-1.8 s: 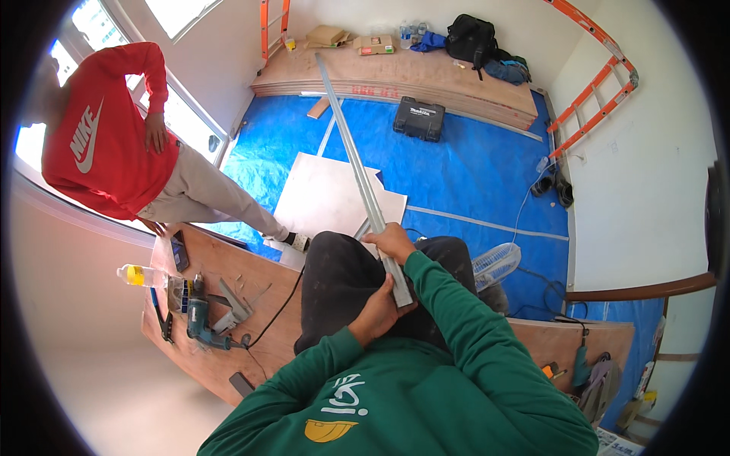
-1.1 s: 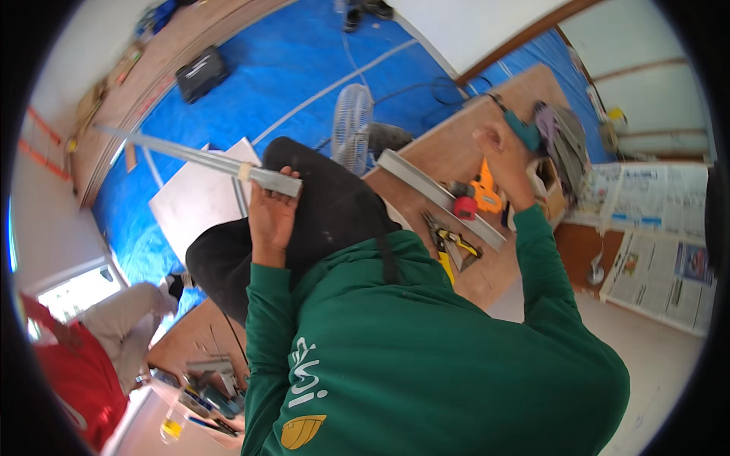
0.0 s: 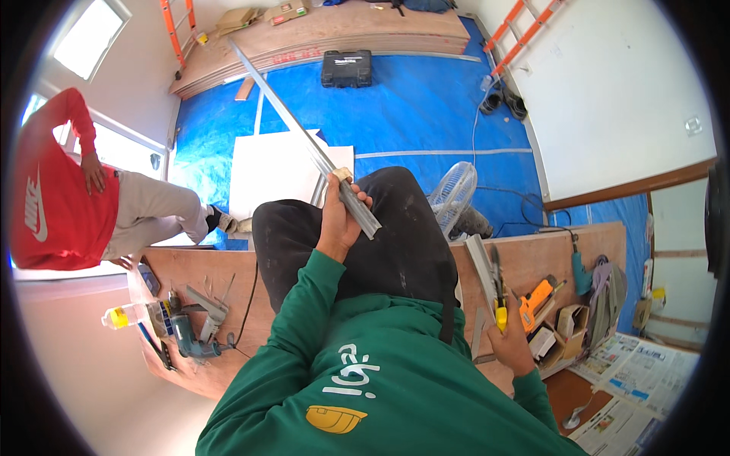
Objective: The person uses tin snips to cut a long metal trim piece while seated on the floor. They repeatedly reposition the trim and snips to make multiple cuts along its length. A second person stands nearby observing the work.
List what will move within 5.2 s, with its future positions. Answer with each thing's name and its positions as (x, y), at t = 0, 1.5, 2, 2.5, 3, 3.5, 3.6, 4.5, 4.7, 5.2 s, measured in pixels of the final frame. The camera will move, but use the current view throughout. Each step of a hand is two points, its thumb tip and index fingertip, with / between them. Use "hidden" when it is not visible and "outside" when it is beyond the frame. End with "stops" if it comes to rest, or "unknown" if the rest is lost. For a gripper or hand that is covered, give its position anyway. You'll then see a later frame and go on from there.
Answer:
long silver metal trim: (308, 142) (324, 124) (315, 120) (327, 127) (314, 122) (322, 117) (319, 118) (320, 115) (319, 114) (309, 107)
yellow-handled tin snips: (500, 296) (372, 141) (361, 154) (384, 148) (385, 189) (397, 183) (396, 182) (394, 186) (393, 186) (397, 182)
piece of beige masking tape: (342, 176) (382, 173) (382, 174) (382, 175) hidden hidden hidden hidden hidden hidden
left hand: (326, 174)/(349, 178) (366, 172)/(396, 169) (365, 170)/(390, 160) (379, 167)/(388, 174) (371, 193)/(363, 201) (355, 204)/(359, 198) (352, 198)/(355, 193) (336, 199)/(338, 198) (347, 192)/(344, 198) (321, 174)/(312, 177)
right hand: (492, 327)/(505, 294) (383, 162)/(389, 156) (368, 173)/(375, 161) (380, 173)/(387, 163) (388, 212)/(404, 191) (398, 205)/(414, 185) (396, 204)/(412, 184) (395, 207)/(411, 187) (395, 207)/(411, 187) (402, 206)/(415, 183)

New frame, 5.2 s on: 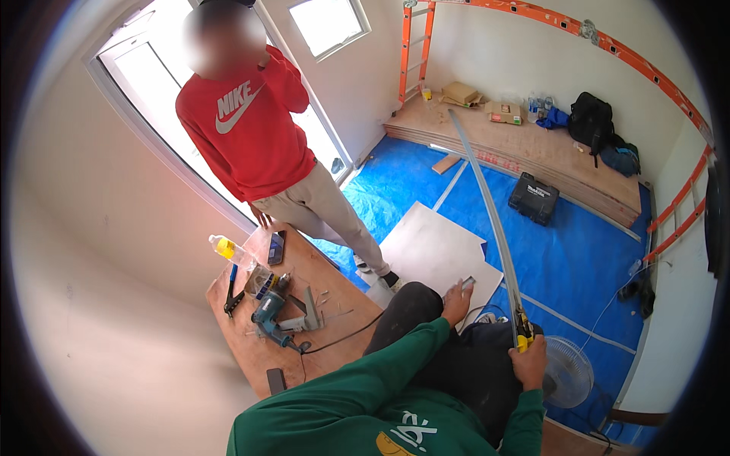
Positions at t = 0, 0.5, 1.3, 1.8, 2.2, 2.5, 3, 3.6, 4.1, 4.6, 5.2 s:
long silver metal trim: (496, 226) (486, 237) (490, 246) (498, 278) (504, 282) (503, 286) (499, 270) (490, 236) (499, 276) (500, 280) (492, 279)
yellow-handled tin snips: (521, 329) (513, 321) (540, 417) (513, 433) (516, 425) (516, 422) (519, 414) (524, 416) (520, 414) (515, 416) (501, 423)
left hand: (470, 284)/(460, 280) (500, 311)/(511, 319) (498, 313)/(512, 328) (496, 308)/(516, 320) (503, 308)/(522, 321) (501, 309)/(519, 324) (504, 309)/(520, 325) (508, 317)/(524, 333) (501, 308)/(519, 323) (500, 307)/(518, 323) (491, 309)/(506, 328)
right hand: (511, 350)/(533, 338) (496, 345)/(513, 335) (523, 432)/(523, 422) (501, 445)/(508, 442) (501, 443)/(509, 438) (500, 440)/(514, 432) (501, 437)/(516, 427) (507, 438)/(516, 437) (502, 435)/(509, 436) (498, 434)/(510, 434) (485, 443)/(513, 428)

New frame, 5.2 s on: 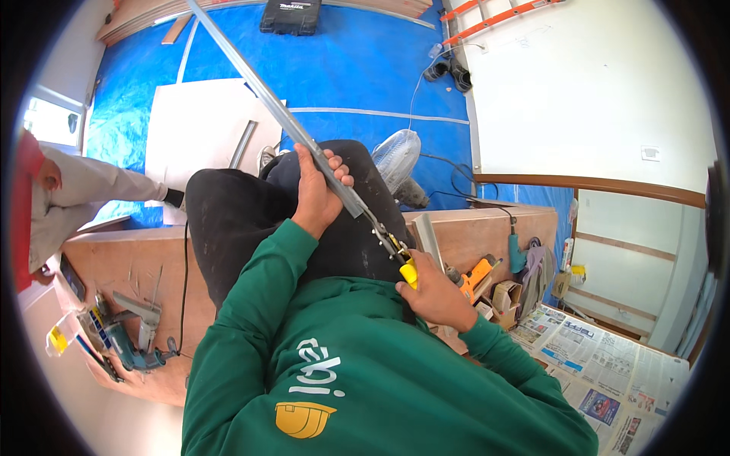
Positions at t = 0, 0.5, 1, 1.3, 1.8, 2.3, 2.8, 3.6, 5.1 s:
long silver metal trim: (277, 111) (279, 97) (309, 132) (322, 142) (326, 146) (325, 142) (324, 132) (300, 114) (318, 128)
yellow-handled tin snips: (398, 254) (400, 249) (408, 245) (412, 243) (418, 243) (417, 242) (424, 248) (410, 244) (412, 245)
left hand: (296, 144)/(328, 155) (301, 136)/(330, 149) (304, 137)/(338, 148) (308, 135)/(342, 147) (310, 137)/(347, 148) (311, 136)/(347, 148) (316, 132)/(352, 144) stops
right hand: (402, 284)/(413, 251) (402, 278)/(413, 247) (411, 273)/(418, 255) (414, 270)/(419, 255) (412, 268)/(426, 266) (411, 265)/(424, 267) (416, 278)/(428, 272) (400, 276)/(420, 254) (405, 267)/(420, 258)

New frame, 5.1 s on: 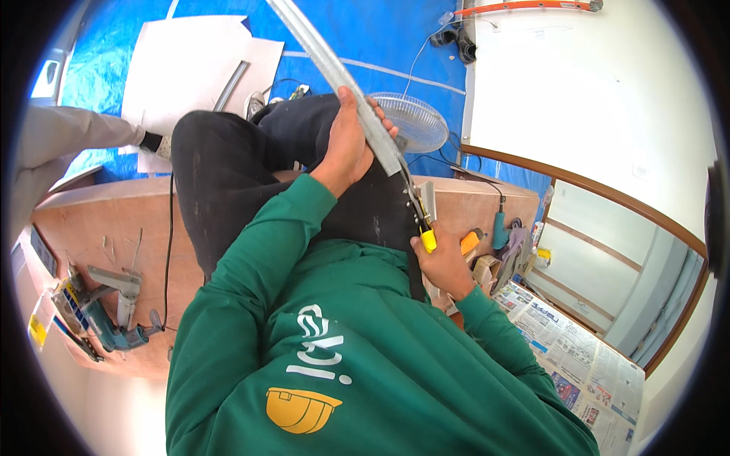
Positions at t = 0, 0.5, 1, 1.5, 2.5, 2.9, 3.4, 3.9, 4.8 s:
long silver metal trim: (341, 82) (346, 86) (342, 82) (324, 77) (237, 10) (243, 10) (245, 10) (250, 7) (205, 82)
yellow-handled tin snips: (420, 218) (426, 216) (423, 215) (447, 250) (449, 156) (471, 157) (484, 168) (489, 173) (462, 33)
left hand: (339, 86)/(374, 103) (341, 85)/(378, 104) (339, 86)/(375, 104) (327, 90)/(363, 95) (231, 47)/(296, 48) (251, 46)/(306, 54) (254, 39)/(306, 58) (268, 32)/(312, 51) (242, 139)/(267, 131)
right hand: (412, 240)/(425, 232) (416, 239)/(427, 233) (413, 237)/(427, 234) (449, 275)/(460, 244) (488, 144)/(516, 116) (527, 140)/(542, 120) (540, 149)/(554, 130) (546, 155)/(558, 144) (502, 55)/(502, 18)

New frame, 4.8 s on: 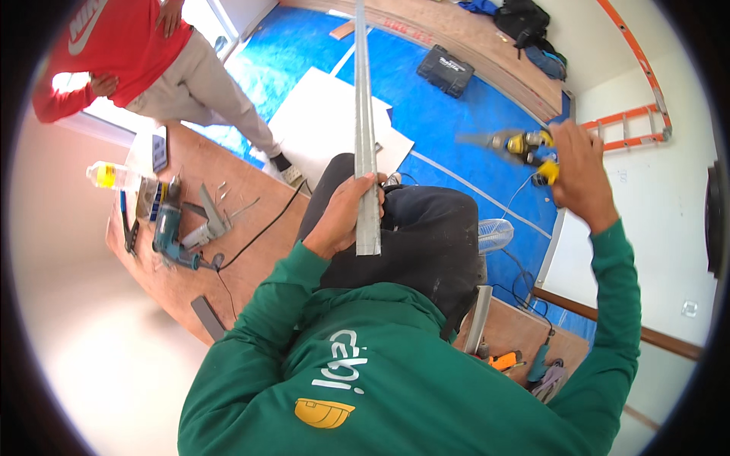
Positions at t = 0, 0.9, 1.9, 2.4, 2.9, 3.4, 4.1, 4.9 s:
long silver metal trim: (365, 128) (444, 98) (402, 142) (452, 149) (454, 157) (455, 156) (449, 158) (447, 172)
yellow-handled tin snips: (525, 146) (581, 235) (528, 251) (496, 317) (496, 312) (497, 315) (501, 309) (505, 311)
left hand: (372, 172)/(387, 179) (472, 123)/(473, 134) (415, 177)/(427, 182) (468, 180)/(475, 190) (472, 188)/(476, 200) (473, 187)/(476, 205) (470, 195)/(471, 209) (466, 207)/(465, 220)
right hand: (552, 165)/(548, 133) (643, 232)/(642, 216) (535, 297)/(534, 269) (480, 348)/(489, 337) (478, 337)/(489, 327) (479, 337)/(490, 333) (487, 336)/(495, 337) (496, 337)/(503, 338)

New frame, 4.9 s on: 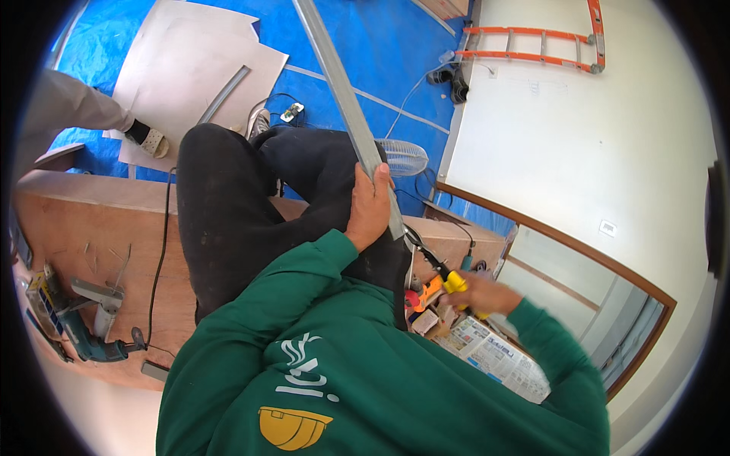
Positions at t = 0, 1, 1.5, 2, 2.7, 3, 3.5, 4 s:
long silver metal trim: (352, 116) (345, 121) (345, 122) (347, 125) (341, 105) (351, 110) (349, 120) (289, 150)
yellow-handled tin snips: (441, 268) (412, 271) (407, 267) (429, 260) (450, 237) (458, 225) (441, 272) (417, 258)
left hand: (384, 163)/(381, 173) (371, 156)/(366, 162) (374, 157)/(365, 160) (375, 161)/(371, 165) (379, 159)/(372, 162) (389, 167)/(382, 170) (380, 162)/(378, 166) (295, 179)/(318, 183)
right hand: (441, 300)/(443, 291) (407, 303)/(414, 290) (401, 298)/(412, 287) (437, 291)/(430, 285) (461, 265)/(467, 268) (476, 244)/(483, 247) (442, 311)/(440, 297) (447, 280)/(444, 241)

